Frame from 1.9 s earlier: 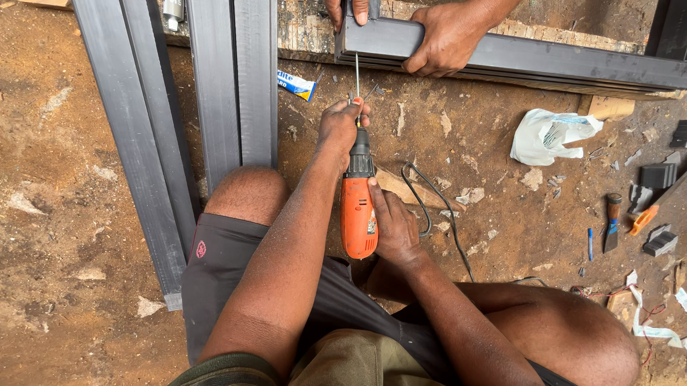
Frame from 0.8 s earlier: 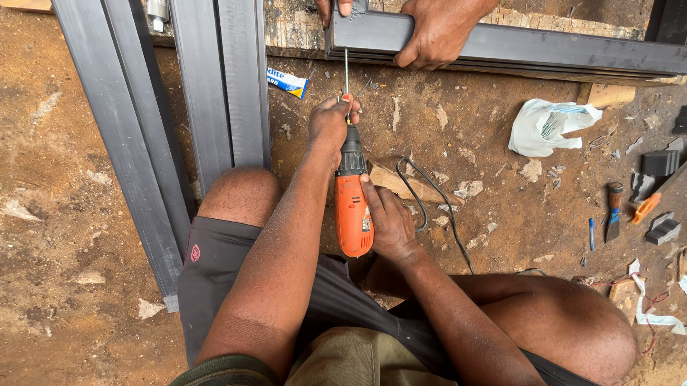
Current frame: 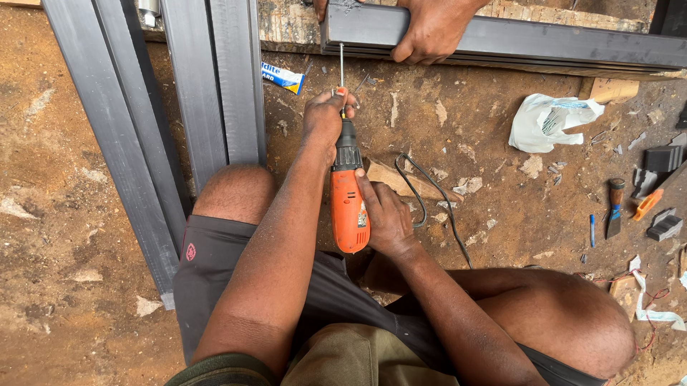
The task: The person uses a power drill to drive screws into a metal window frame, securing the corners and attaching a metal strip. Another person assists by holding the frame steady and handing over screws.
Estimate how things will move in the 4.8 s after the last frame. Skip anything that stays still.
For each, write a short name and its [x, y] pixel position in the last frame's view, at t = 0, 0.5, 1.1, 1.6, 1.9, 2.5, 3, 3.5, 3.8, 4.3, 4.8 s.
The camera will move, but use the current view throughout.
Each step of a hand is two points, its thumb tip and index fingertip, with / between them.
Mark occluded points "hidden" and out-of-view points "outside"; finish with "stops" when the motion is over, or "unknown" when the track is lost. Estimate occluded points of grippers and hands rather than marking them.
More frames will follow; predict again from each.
orange power drill: [349, 198] [281, 190] [299, 193] [307, 197] [330, 193] [340, 189] [340, 192] [345, 191] [345, 190] [347, 184] [346, 181]
long silver screw: [341, 64] [324, 63] [304, 61] [314, 66] [339, 57] [339, 69] [334, 83] [333, 91] [334, 91] [337, 84] [335, 84]
left hand: [341, 93]/[352, 103] [290, 73]/[294, 80] [303, 82]/[304, 92] [315, 82]/[316, 89] [338, 76]/[349, 73] [343, 82]/[349, 91] [333, 105]/[331, 112] [342, 173]/[344, 193] [347, 174]/[347, 193] [347, 169]/[349, 183] [344, 170]/[344, 185]
right hand: [354, 209]/[362, 172] [300, 219]/[299, 181] [311, 222]/[310, 184] [319, 217]/[314, 181] [353, 206]/[340, 167] [355, 207]/[349, 164] [353, 208]/[349, 165] [365, 207]/[349, 170] [364, 205]/[352, 166] [363, 198]/[354, 159] [364, 190]/[348, 156]

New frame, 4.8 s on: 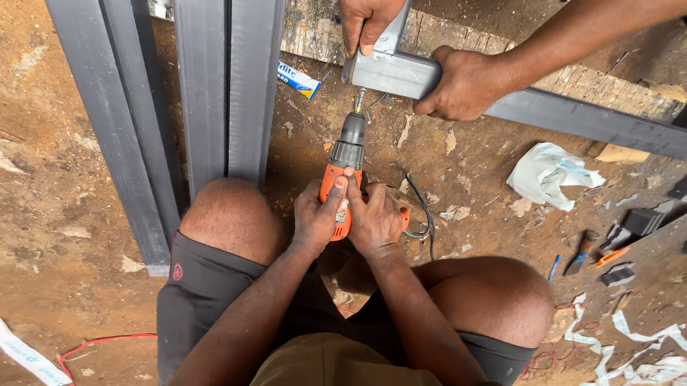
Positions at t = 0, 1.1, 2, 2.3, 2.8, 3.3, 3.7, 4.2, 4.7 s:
orange power drill: [341, 193] [341, 212] [372, 252] [375, 251] [387, 259] [374, 269] [350, 247] [333, 222] [332, 225]
long silver screw: hidden hidden [345, 162] [335, 160] [324, 142] [311, 131] [345, 110] [360, 100] [368, 102]
left hand: [342, 184]/[340, 195] [324, 171]/[337, 176] [345, 176]/[356, 169] [339, 175]/[351, 165] [339, 154]/[349, 148] [337, 149]/[341, 157] [351, 135]/[354, 145] [357, 129]/[362, 130] [363, 129]/[368, 138]
right hand: [357, 205]/[351, 172] [354, 239]/[357, 192] [354, 271]/[402, 239] [352, 271]/[403, 236] [353, 283]/[379, 255] [346, 291]/[394, 247] [364, 267]/[369, 229] [344, 242]/[348, 206] [331, 241]/[349, 207]

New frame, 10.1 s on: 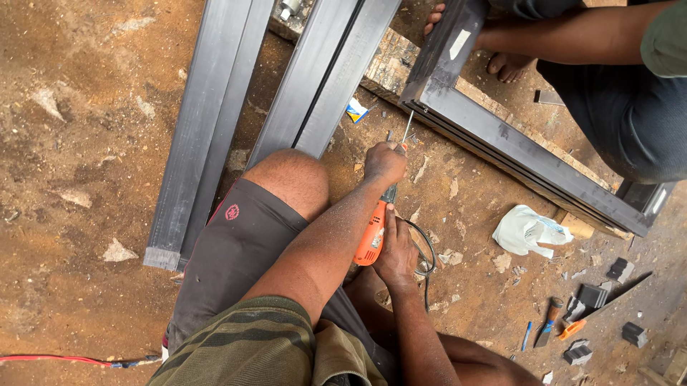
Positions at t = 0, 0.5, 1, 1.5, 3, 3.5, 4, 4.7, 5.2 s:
long silver screw: [408, 127] [408, 128] [416, 129] [424, 126] [426, 124] [424, 126] [423, 127] [427, 125] [424, 120]
left hand: [403, 149]/[403, 153] [400, 149]/[402, 155] [413, 149]/[413, 156] [415, 149]/[419, 154] [419, 146]/[422, 151] [416, 146]/[417, 151] stops
right hand: [366, 244]/[393, 206] [372, 241]/[392, 204] [376, 240]/[396, 207] [377, 240]/[401, 202] [385, 237]/[403, 201] [375, 240]/[401, 202] [368, 237]/[404, 201] stops

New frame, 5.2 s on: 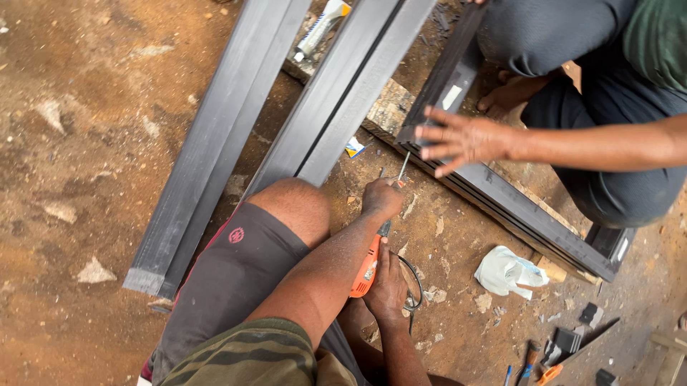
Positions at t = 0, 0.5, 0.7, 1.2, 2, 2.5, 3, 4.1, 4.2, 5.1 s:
orange power drill: [367, 262] [365, 261] [364, 263] [372, 261] [357, 262] [351, 266] [359, 268] [355, 268] [352, 268] [304, 262]
long silver screw: [404, 166] [398, 168] [397, 169] [394, 164] [390, 167] [383, 162] [364, 169] [356, 180] [357, 180] hidden
left hand: [398, 188]/[398, 191] [393, 188]/[396, 192] [392, 189]/[395, 192] [389, 184]/[394, 191] [386, 192]/[385, 185] [381, 183]/[378, 186] [365, 189]/[359, 194] [359, 206]/[351, 205] [361, 207]/[352, 206] [363, 175]/[356, 166]
right hand: [359, 275]/[388, 240] [366, 275]/[383, 239] [370, 276]/[383, 242] [379, 277]/[383, 239] [361, 274]/[377, 239] [340, 267]/[366, 236] [360, 285]/[351, 254] [370, 255]/[372, 244] [373, 240]/[376, 234] [454, 194]/[463, 187]

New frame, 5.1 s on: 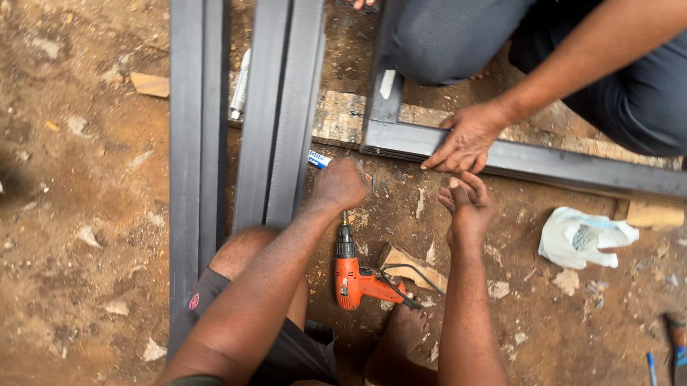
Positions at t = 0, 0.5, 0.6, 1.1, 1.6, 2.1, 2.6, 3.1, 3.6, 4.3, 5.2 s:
dark gray window frame: [537, 164] [537, 164] [537, 164] [527, 191] [513, 177] [513, 176] [516, 176] [520, 173] [535, 199] [532, 177] [505, 208]
left hand: [363, 187]/[355, 179] [345, 153]/[336, 160] [343, 153]/[336, 161] [339, 170]/[339, 171] [356, 195]/[354, 194] [357, 194]/[357, 194] [358, 193]/[359, 194] [352, 197]/[350, 196] [357, 202]/[356, 197] [430, 148]/[425, 131] [419, 257]/[419, 238]
right hand: [455, 183]/[463, 174] [481, 179]/[493, 174] [483, 165]/[498, 156] [482, 157]/[487, 151] [482, 150]/[482, 144] [480, 144]/[479, 142] [483, 147]/[481, 144] [479, 151]/[475, 144] [486, 163]/[486, 161] [467, 152]/[475, 147] [497, 158]/[501, 153]

